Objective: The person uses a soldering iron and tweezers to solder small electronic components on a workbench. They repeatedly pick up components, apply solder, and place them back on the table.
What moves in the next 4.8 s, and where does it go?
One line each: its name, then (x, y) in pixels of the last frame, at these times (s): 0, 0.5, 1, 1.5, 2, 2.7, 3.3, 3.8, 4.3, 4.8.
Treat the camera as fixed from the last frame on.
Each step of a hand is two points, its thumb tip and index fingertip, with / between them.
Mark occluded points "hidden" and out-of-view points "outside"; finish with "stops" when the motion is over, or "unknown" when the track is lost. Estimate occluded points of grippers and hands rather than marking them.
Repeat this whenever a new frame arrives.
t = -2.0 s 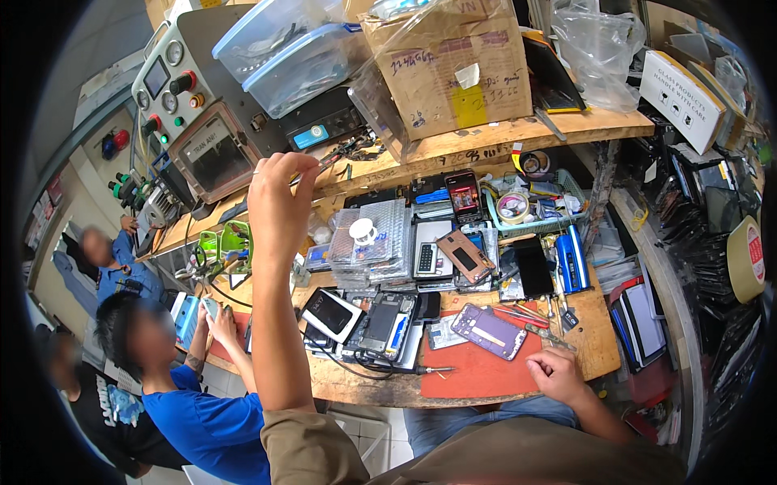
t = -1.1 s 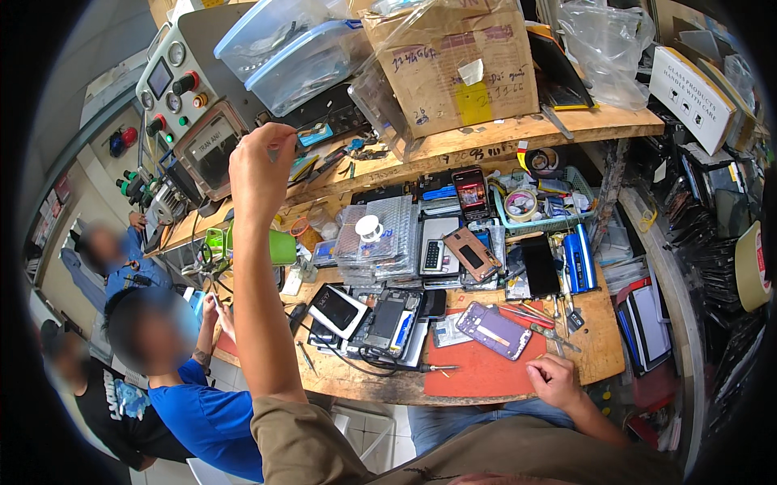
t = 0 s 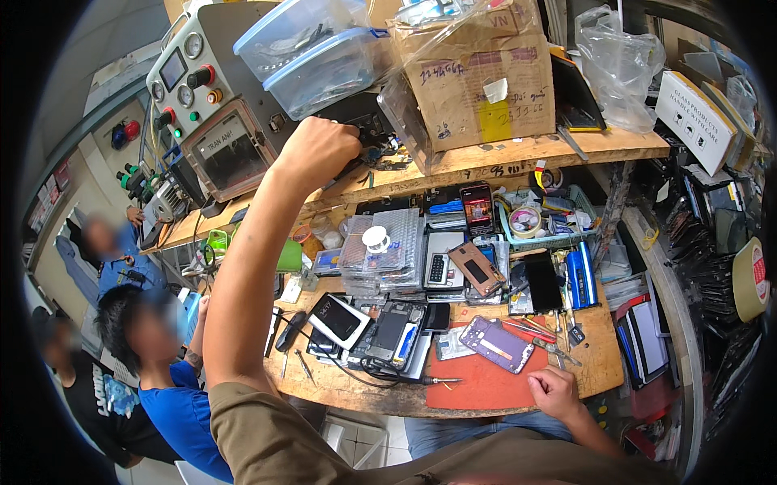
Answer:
small yellow LED strip: hidden hidden hidden hidden (324, 178) (488, 371) (486, 375) (482, 376) (487, 376) (492, 374)
left hand: (340, 152)/(338, 157) (337, 146)/(336, 143) (332, 153)/(336, 157) (336, 124)/(339, 123) (349, 188)/(352, 201) (472, 368)/(478, 372) (468, 374)/(474, 380) (475, 375)/(477, 368) (479, 373)/(480, 372) (482, 375)/(480, 364)
right hand: (530, 380)/(531, 379) (529, 380)/(531, 379) (529, 381)/(530, 380) (528, 381)/(530, 380) (528, 380)/(530, 380) (498, 376)/(502, 367) (498, 379)/(501, 373) (493, 380)/(497, 372) (494, 380)/(489, 378) (496, 376)/(495, 376)

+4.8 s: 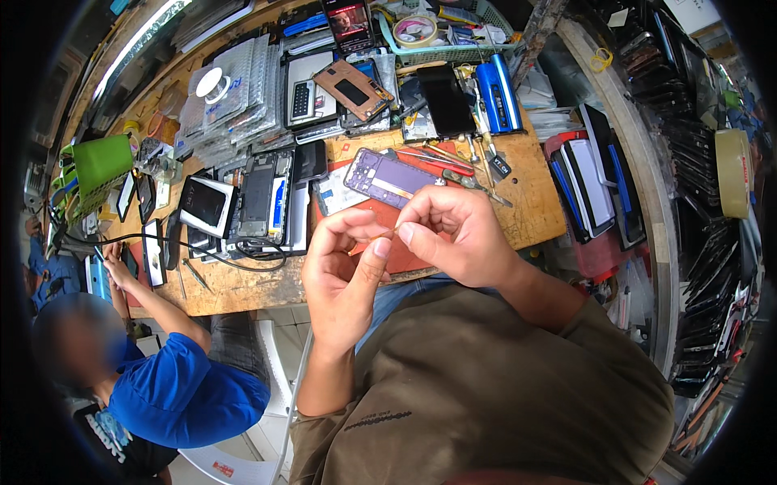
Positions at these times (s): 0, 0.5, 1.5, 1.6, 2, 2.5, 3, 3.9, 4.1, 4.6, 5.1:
metal tweezers: (435, 159) (435, 159) (435, 159) (435, 159) (435, 159) (435, 159) (435, 159) (435, 159) (436, 156) (426, 213) (420, 237)
small yellow LED strip: (393, 233) (387, 238) (381, 241) (381, 241) (378, 242) (380, 262) (379, 272) (360, 244) stops
left hand: (379, 236)/(374, 220) (375, 248)/(374, 233) (394, 269)/(379, 260) (389, 262)/(374, 255) (363, 241)/(359, 238) (379, 273)/(369, 272) (381, 281)/(376, 276) (362, 261)/(360, 255) stops
right hand: (400, 235)/(399, 235) (394, 235)/(399, 238) (395, 263)/(398, 263) (393, 258)/(393, 258) (393, 248)/(387, 248) (389, 262)/(385, 260) (382, 267)/(384, 272) (473, 166)/(476, 157) (479, 162)/(480, 158) (461, 212)/(467, 200) (393, 244)/(390, 229)

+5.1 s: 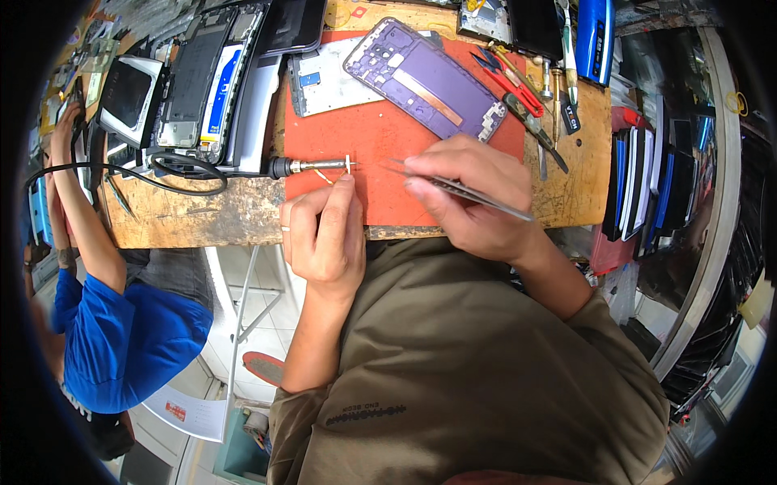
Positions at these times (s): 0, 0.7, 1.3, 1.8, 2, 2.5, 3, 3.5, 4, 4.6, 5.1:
metal tweezers: (461, 190) (428, 195) (424, 192) (425, 189) (424, 187) (432, 184) (428, 179) (419, 182) (410, 180) (424, 178) (413, 177)
small yellow LED strip: (348, 164) (348, 163) (349, 162) (350, 159) (350, 159) (349, 160) (338, 179) (339, 177) (339, 177) (339, 162) (338, 160)
left hand: (345, 185)/(347, 176) (349, 189)/(349, 174) (347, 185)/(348, 173) (349, 187)/(351, 172) (349, 186)/(351, 171) (347, 184)/(348, 172) (333, 192)/(327, 184) (252, 189)/(244, 182) (247, 192)/(239, 186) (336, 184)/(339, 170) (336, 184)/(339, 171)
right hand: (407, 183)/(412, 162) (380, 192)/(382, 172) (383, 185)/(380, 168) (384, 181)/(381, 167) (386, 179)/(382, 167) (392, 173)/(391, 162) (387, 177)/(386, 166) (384, 178)/(378, 171) (376, 174)/(372, 164) (381, 177)/(380, 161) (373, 178)/(368, 163)

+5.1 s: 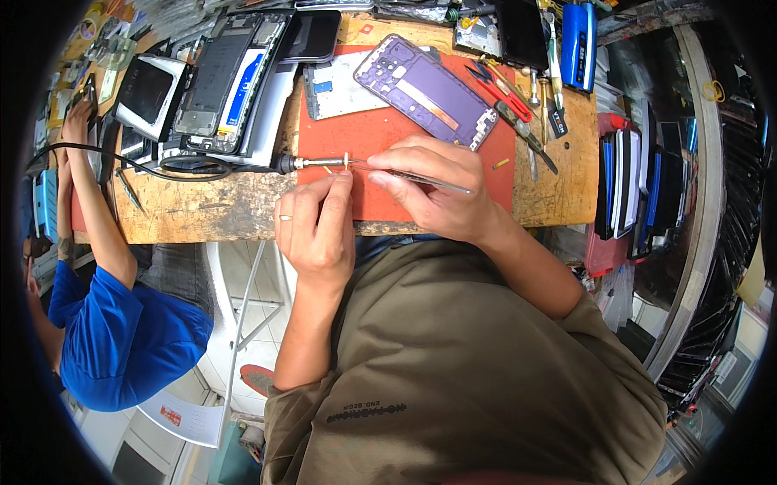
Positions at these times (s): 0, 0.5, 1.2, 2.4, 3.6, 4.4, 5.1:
metal tweezers: (414, 177) (411, 178) (409, 178) (411, 181) (408, 185) (421, 205) (420, 200)
small yellow LED strip: (346, 160) (347, 161) hidden (347, 161) (348, 161) (361, 181) (364, 177)
right hand: (378, 178)/(374, 162) (376, 175)/(370, 162) (377, 175)/(370, 162) (377, 178)/(372, 166) (375, 181)/(371, 168) (394, 200)/(387, 190) (393, 195)/(386, 185)

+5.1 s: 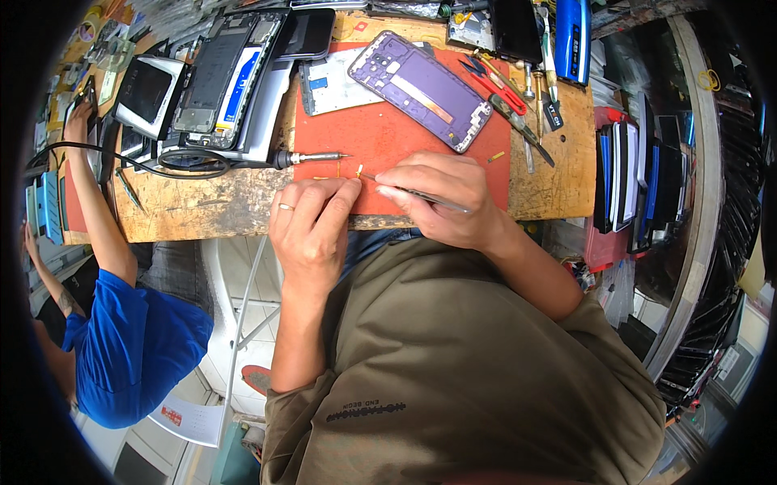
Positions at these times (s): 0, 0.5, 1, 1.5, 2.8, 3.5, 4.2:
metal tweezers: (416, 194) (418, 194) (419, 191) (425, 187) (432, 206) (437, 204) (601, 170)
small yellow LED strip: (359, 171) (367, 176) (364, 176) (376, 183) (380, 185) (389, 204) hidden
left hand: (346, 200)/(354, 180) (343, 201)/(356, 186) (343, 200)/(356, 185) (352, 209)/(367, 193) (356, 210)/(370, 196) (365, 229)/(379, 214) (472, 185)/(491, 177)
right hand: (390, 189)/(382, 178) (387, 189)/(379, 178) (391, 187)/(386, 180) (392, 186)/(389, 179) (404, 200)/(401, 189) (405, 201)/(409, 190) (604, 169)/(587, 146)

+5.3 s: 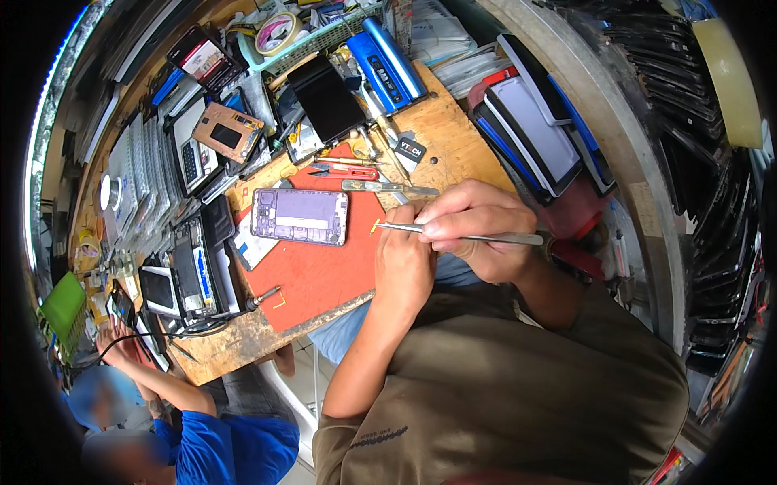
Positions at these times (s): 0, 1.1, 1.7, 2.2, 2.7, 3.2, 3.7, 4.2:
metal tweezers: (461, 234) (375, 323) (363, 330) (364, 333) (364, 279) (367, 280) (365, 279) (333, 293)
small yellow LED strip: hidden hidden hidden hidden (288, 289) (288, 289) (300, 305) (315, 323)
small yellow LED strip: (279, 304) (279, 304) (279, 304) (279, 304) hidden hidden hidden (297, 328)
left hand: (430, 234)/(433, 209) (321, 339)/(332, 330) (328, 320)/(342, 314) (337, 331)/(343, 331) (291, 307)/(287, 299) (292, 305)/(286, 299) (292, 303)/(287, 299) (312, 329)/(308, 330)
right hand: (429, 247)/(427, 231) (357, 328)/(351, 328) (353, 330)/(337, 328) (354, 331)/(339, 325) (347, 287)/(334, 271) (350, 287)/(336, 275) (344, 285)/(334, 272) (314, 317)/(303, 305)

